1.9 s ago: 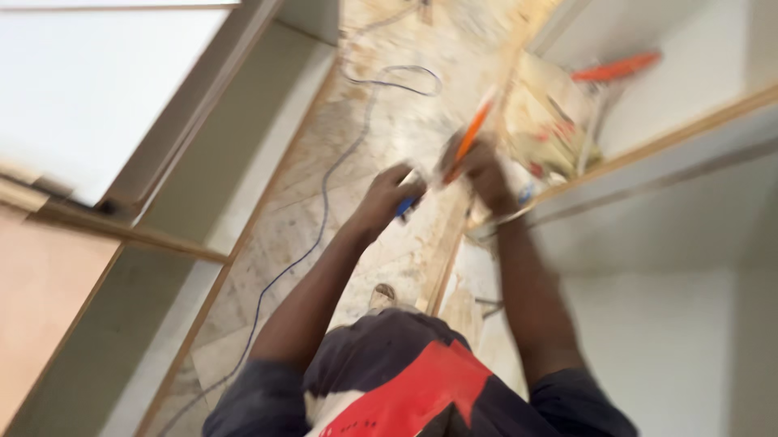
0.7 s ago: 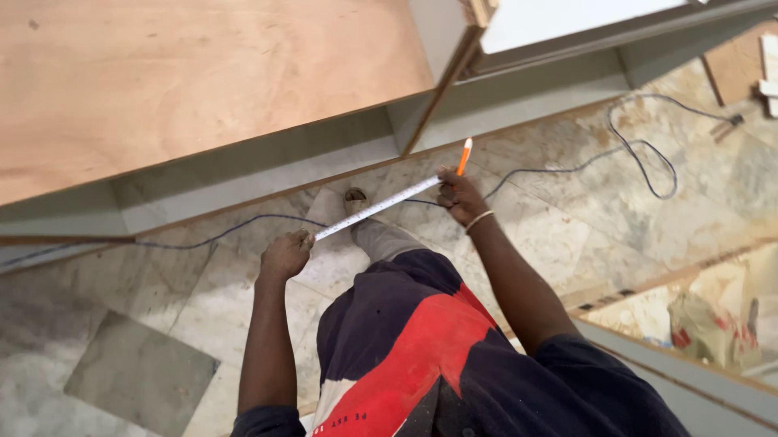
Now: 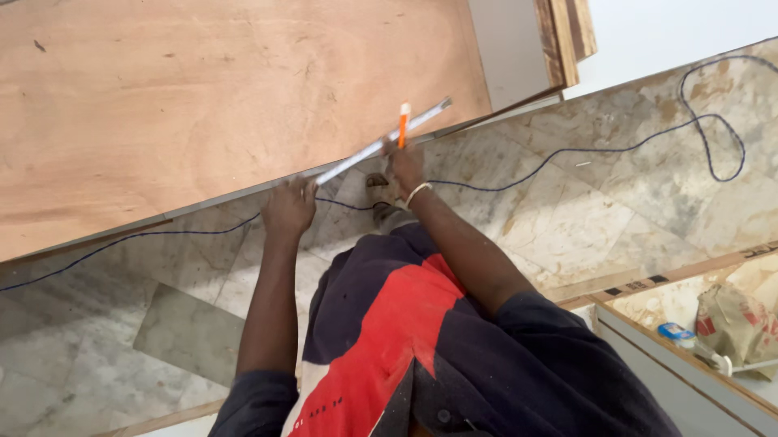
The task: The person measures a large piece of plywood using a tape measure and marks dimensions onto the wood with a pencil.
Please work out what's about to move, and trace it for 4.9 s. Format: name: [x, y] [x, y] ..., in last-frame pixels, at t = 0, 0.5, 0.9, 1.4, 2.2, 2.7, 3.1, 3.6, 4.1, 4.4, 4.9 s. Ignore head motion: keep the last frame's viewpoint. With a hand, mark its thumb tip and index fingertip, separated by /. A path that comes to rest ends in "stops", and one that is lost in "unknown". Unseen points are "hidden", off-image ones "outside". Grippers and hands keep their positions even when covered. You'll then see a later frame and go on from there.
blue and white tape measure: [365, 153] [315, 156] [306, 166] [310, 165] [322, 154] [326, 152] [322, 150] [315, 148] [292, 155] stops
orange pencil with white end: [404, 126] [430, 118] [393, 140] [409, 141] [432, 124] [428, 124] [422, 125] [432, 121] [326, 163] [334, 157] [328, 156]
left hand: [314, 183]/[304, 183] [206, 191]/[197, 192] [217, 189]/[213, 190] [213, 185]/[210, 189] [228, 178]/[224, 181] [234, 179]/[231, 180] [239, 180]/[234, 182] [242, 177]/[236, 178] stops
right hand: [385, 138]/[387, 151] [411, 124]/[411, 132] [376, 145]/[373, 153] [399, 147]/[408, 144] [432, 130]/[441, 134] [430, 124]/[435, 125] [421, 129]/[431, 123] [423, 121]/[438, 112] [299, 158]/[304, 158] [315, 159]/[313, 155] [309, 158]/[310, 155]

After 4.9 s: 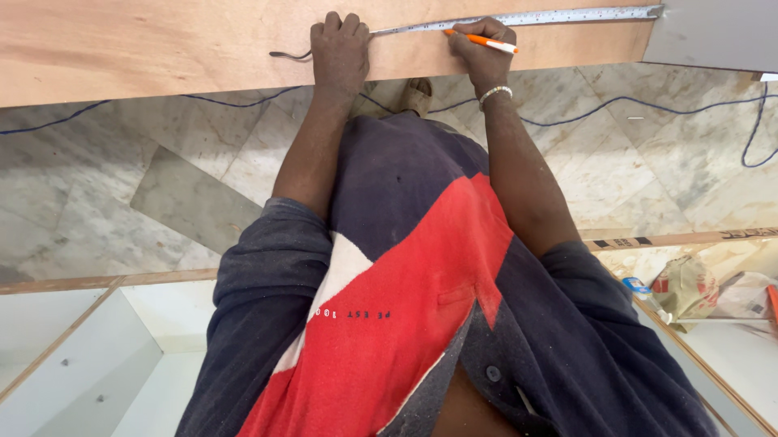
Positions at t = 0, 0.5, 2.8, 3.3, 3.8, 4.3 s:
blue and white tape measure: [438, 25] [436, 25] [427, 38] [423, 38] [433, 19] [431, 34]
orange pencil with white end: [483, 40] [483, 40] [533, 29] [543, 15] outside [635, 25]
left hand: [371, 37]/[362, 36] [370, 35]/[361, 35] [354, 41]/[338, 39] [342, 47]/[329, 43] unknown
right hand: [456, 35]/[458, 31] [456, 39]/[459, 34] [521, 30]/[526, 31] [527, 21]/[529, 23] [560, 16]/[559, 11] [613, 10]/[614, 18]

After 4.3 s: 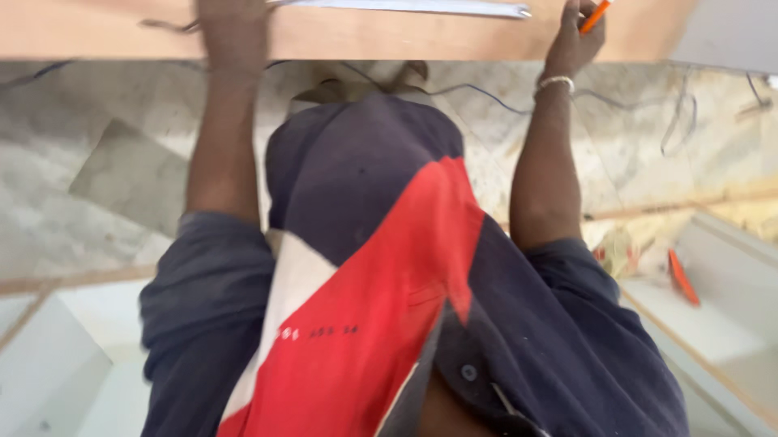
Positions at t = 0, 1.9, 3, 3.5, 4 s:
blue and white tape measure: [395, 4] outside outside [333, 41] [331, 32]
orange pencil with white end: [594, 16] [363, 5] [478, 34] [455, 32] [436, 21]
left hand: [261, 7]/[261, 2] outside [243, 5]/outside [244, 44]/[224, 31] [252, 23]/[236, 19]
right hand: outside/[576, 6] outside [466, 28]/outside [448, 40]/[460, 41] [427, 30]/[428, 30]

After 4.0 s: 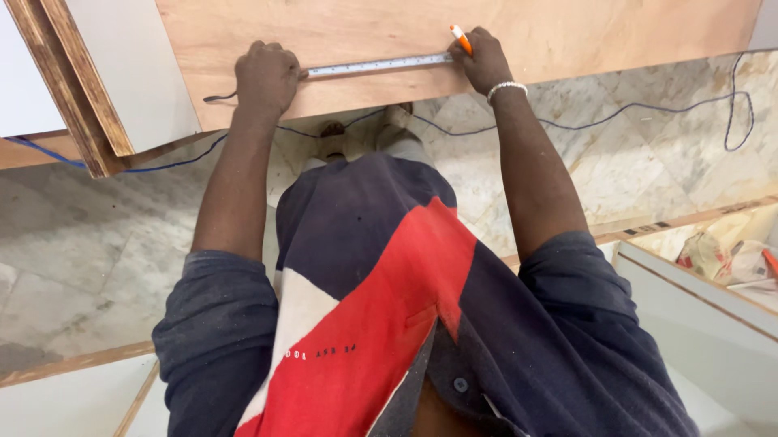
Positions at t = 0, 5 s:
orange pencil with white end: [462, 41] [299, 70]
right hand: [455, 50]/[456, 51] [276, 66]/[282, 67]

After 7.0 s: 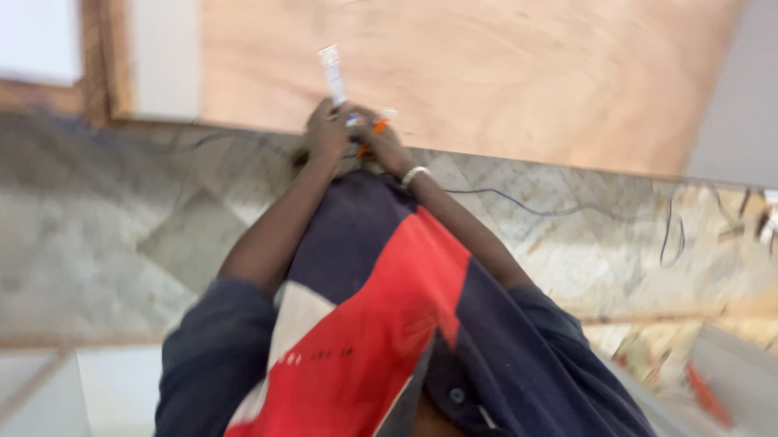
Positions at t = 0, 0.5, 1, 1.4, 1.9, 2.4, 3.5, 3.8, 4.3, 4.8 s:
blue and white tape measure: [338, 91] [351, 80] [292, 117] [305, 104] [319, 112] [325, 110] [337, 136] [363, 142] [393, 147] [431, 135]
orange pencil with white end: [377, 129] [379, 92] [382, 117] [400, 110] [414, 110] [408, 106] [362, 138] [378, 152] [396, 161] [523, 174]
left hand: [345, 104]/[340, 107] [373, 98]/[375, 103] [210, 81]/[225, 89] [210, 80]/[228, 90] [196, 88]/[204, 100] [195, 93]/[206, 104] [333, 117]/[329, 123] [370, 151]/[369, 137] [372, 156]/[371, 140] [326, 103]/[314, 101]
right hand: [362, 125]/[356, 124] [372, 105]/[371, 98] [388, 143]/[389, 143] [396, 124]/[405, 122] [413, 125]/[419, 123] [413, 124]/[418, 117] [348, 151]/[356, 154] [359, 144]/[354, 149] [378, 145]/[369, 146] [520, 159]/[509, 155]

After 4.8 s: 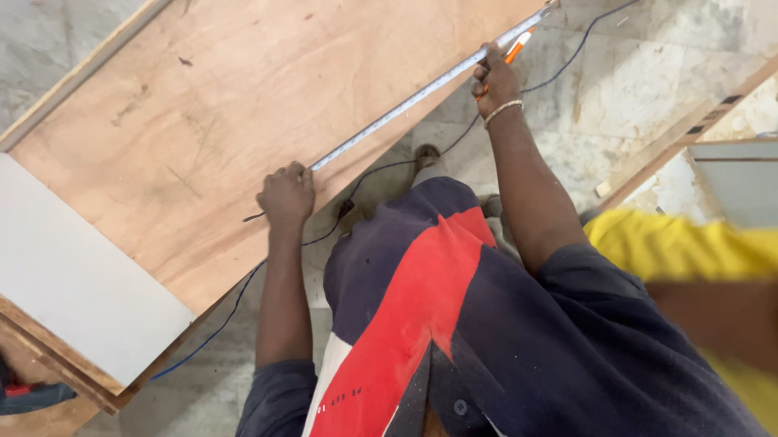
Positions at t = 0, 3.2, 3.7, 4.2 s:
orange pencil with white end: [514, 51] [548, 1] outside outside
left hand: [309, 170]/[302, 174] [400, 82]/[402, 67] stops
right hand: [497, 43]/[485, 49] [504, 18]/[515, 15] unknown

